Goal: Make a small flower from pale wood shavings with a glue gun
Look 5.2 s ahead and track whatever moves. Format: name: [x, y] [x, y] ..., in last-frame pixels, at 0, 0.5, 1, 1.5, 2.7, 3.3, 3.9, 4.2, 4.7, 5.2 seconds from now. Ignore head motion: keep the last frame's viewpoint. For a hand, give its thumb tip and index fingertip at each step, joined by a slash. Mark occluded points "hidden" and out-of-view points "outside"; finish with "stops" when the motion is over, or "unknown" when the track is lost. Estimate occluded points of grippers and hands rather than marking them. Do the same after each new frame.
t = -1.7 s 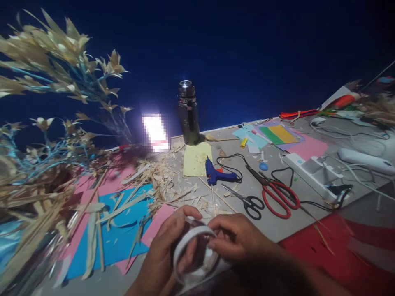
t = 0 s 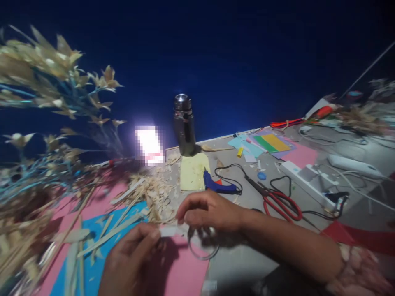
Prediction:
white tape roll: [203, 241] [195, 239] [199, 241] [199, 241] [200, 241] [199, 244] [197, 247] [196, 248] [195, 251] [196, 246]
right hand: [179, 224]/[179, 225] [171, 227]/[182, 231] [176, 231]/[183, 232] [174, 232]/[182, 233] [174, 234]/[181, 237] [170, 233]/[182, 235] [180, 227]/[176, 234] [181, 224]/[179, 232] [179, 227]/[171, 235] [181, 225]/[179, 231]

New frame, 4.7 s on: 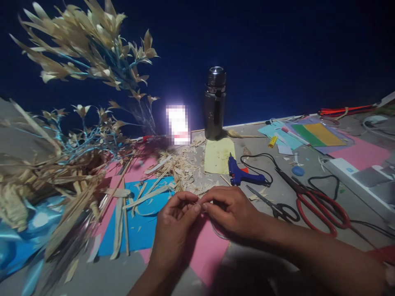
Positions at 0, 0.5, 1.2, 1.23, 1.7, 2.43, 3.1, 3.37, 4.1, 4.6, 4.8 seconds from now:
left hand: [203, 205]/[194, 203] [203, 207]/[196, 210] [208, 211]/[199, 216] [208, 211]/[199, 216] [211, 215]/[203, 215] [203, 212]/[200, 213] [201, 209]/[197, 211] [204, 208]/[197, 212] [206, 207]/[196, 214] [203, 204]/[198, 205] [199, 204]/[194, 206]
right hand: [205, 205]/[198, 210] [208, 203]/[206, 208] [209, 216]/[208, 219] [209, 216]/[208, 219] [211, 217]/[210, 220] [203, 215]/[205, 217] [203, 216]/[202, 215] [203, 216]/[202, 216] [205, 214]/[205, 215] [208, 209]/[207, 212] [211, 204]/[211, 207]

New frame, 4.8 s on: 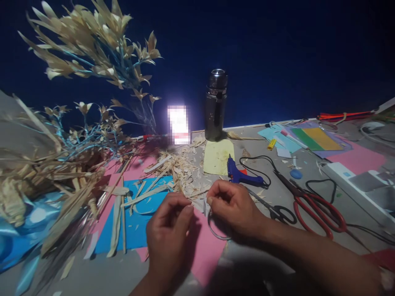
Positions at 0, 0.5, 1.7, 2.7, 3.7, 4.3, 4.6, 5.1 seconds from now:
left hand: [197, 203]/[193, 205] [199, 211]/[204, 217] [201, 206]/[206, 211] [204, 207]/[210, 212] [203, 209]/[203, 219] stops
right hand: [210, 203]/[209, 207] [207, 208]/[208, 217] [207, 206]/[207, 214] [212, 206]/[210, 211] [209, 208]/[208, 216] stops

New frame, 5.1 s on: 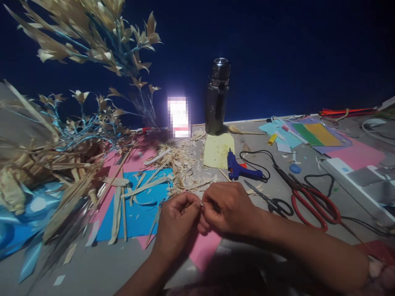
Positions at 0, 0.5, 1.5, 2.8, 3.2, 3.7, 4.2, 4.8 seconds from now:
right hand: [210, 200]/[208, 208] [207, 199]/[204, 206] [210, 198]/[209, 208] [208, 202]/[207, 209] [212, 205]/[211, 210] [213, 204]/[212, 210] [210, 202]/[211, 207] [208, 192]/[209, 195]

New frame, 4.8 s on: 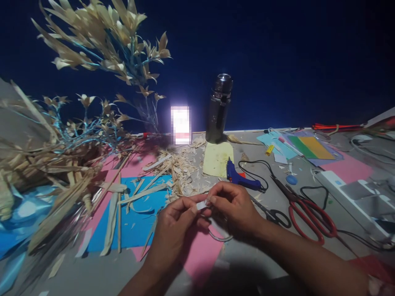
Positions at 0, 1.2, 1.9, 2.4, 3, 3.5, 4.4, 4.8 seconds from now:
white tape backing strip: [201, 206] [202, 210] [197, 213] [145, 226] hidden hidden hidden hidden
left hand: [201, 205]/[197, 217] [201, 209]/[201, 225] [193, 213]/[188, 229] [142, 223]/[139, 241] [77, 220]/[82, 212] [159, 206]/[158, 209] [180, 198]/[175, 197] [180, 199]/[182, 201]
right hand: [209, 201]/[211, 204] [210, 201]/[204, 210] [210, 195]/[208, 203] [210, 200]/[208, 207] [210, 199]/[210, 206] [215, 190]/[213, 198] [212, 198]/[210, 205] [213, 213]/[208, 218]

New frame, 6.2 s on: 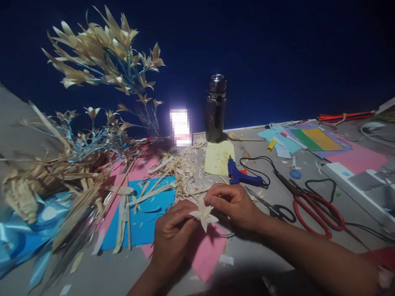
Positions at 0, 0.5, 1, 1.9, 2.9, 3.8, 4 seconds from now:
pale wood-shaving flower: [203, 215] [201, 209] [185, 197] [192, 201] [194, 198] [198, 218] [198, 209]
left hand: [198, 216]/[205, 225] [199, 214]/[201, 225] [192, 205]/[191, 213] [198, 208]/[198, 217] [202, 204]/[197, 221] [201, 217]/[194, 203] [201, 214]/[194, 215]
right hand: [205, 201]/[204, 207] [206, 208]/[204, 213] [205, 199]/[204, 207] [203, 204]/[200, 212] [203, 204]/[202, 212] [208, 223]/[203, 227] [207, 215]/[203, 223]

